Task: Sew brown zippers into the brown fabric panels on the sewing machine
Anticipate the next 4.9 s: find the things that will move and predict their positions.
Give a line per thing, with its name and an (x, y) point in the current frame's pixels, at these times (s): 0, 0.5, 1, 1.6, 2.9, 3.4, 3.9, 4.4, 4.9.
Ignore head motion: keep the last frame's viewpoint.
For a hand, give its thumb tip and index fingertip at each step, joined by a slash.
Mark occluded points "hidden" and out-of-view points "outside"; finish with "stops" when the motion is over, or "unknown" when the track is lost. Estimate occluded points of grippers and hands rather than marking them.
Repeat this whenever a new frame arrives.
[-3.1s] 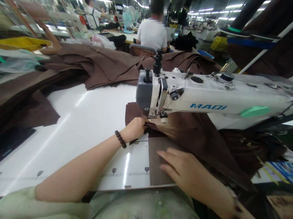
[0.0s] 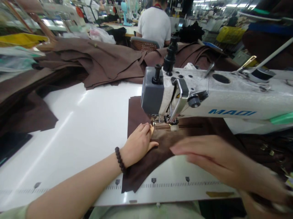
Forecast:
brown fabric panel with zipper: (181, 135) (184, 136) (182, 136) (185, 137) (186, 136) (181, 168) (169, 165) (165, 162) (165, 166)
left hand: (159, 143)/(155, 130) (158, 143)/(155, 128) (157, 142)/(154, 128) (157, 140)/(154, 127) (156, 136)/(154, 126) (155, 143)/(154, 134) (154, 144)/(157, 133) (153, 143)/(157, 133) (146, 184)/(152, 167)

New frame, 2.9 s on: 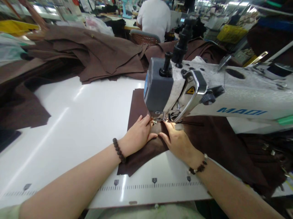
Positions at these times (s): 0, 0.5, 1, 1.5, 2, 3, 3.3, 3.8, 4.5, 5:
brown fabric panel with zipper: (188, 135) (183, 168) (170, 165) (166, 163) (167, 167) (166, 177) (164, 182) (188, 176) (180, 171) (168, 183)
left hand: (157, 135)/(155, 124) (156, 142)/(155, 133) (154, 144)/(158, 132) (153, 143)/(158, 132) (148, 186)/(153, 168) outside/(141, 218) outside/(141, 216) (160, 211)/(161, 196) outside outside/(156, 175)
right hand: (161, 132)/(162, 122) (171, 143)/(162, 137) (160, 146)/(157, 133) (158, 146)/(156, 133) (164, 144)/(157, 141) (160, 148)/(157, 145) (165, 172)/(162, 152) (189, 209)/(182, 179) outside/(167, 200) outside/(155, 203)

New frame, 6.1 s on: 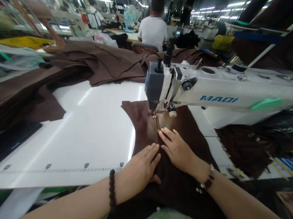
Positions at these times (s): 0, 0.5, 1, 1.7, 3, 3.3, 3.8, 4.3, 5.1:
brown fabric panel with zipper: (167, 155) (164, 151) (162, 147) (162, 144) (156, 126) (155, 124) (155, 124) (157, 124) (174, 139)
left hand: (160, 182)/(159, 155) (158, 166)/(158, 144) (156, 153)/(157, 135) (156, 167)/(159, 150) (155, 131)/(157, 123) (154, 127)/(154, 125) (155, 126)/(152, 125) (154, 125)/(156, 122) (158, 135)/(153, 122)
right hand: (164, 144)/(159, 133) (159, 133)/(157, 123) (158, 123)/(156, 115) (165, 149)/(158, 137) (161, 122)/(159, 122) (164, 118)/(160, 125) (163, 119)/(160, 124) (163, 118)/(163, 119) (161, 125)/(157, 116)

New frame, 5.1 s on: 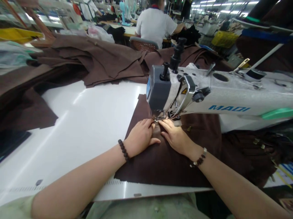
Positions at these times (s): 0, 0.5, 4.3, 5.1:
right hand: (163, 131)/(158, 121) (161, 134)/(157, 124) (211, 166)/(213, 169) outside

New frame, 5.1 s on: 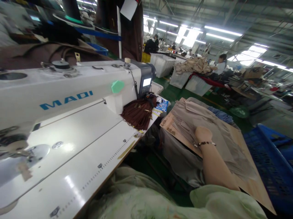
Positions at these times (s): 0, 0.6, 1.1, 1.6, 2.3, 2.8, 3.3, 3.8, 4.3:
tan pocket lining piece: (215, 139) (215, 131) (87, 168) (27, 196) outside (2, 200) (18, 204) (14, 200) outside
right hand: (195, 131)/(199, 132) (205, 129)/(204, 130) (136, 148)/(139, 148) (88, 210)/(81, 200) (72, 183)/(85, 179) (75, 182)/(85, 177) (68, 187)/(57, 184) (56, 178)/(38, 173) (39, 176)/(27, 167)

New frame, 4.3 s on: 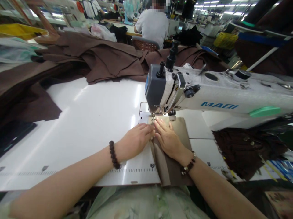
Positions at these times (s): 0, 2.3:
right hand: (157, 133)/(153, 122) (285, 160)/(272, 153)

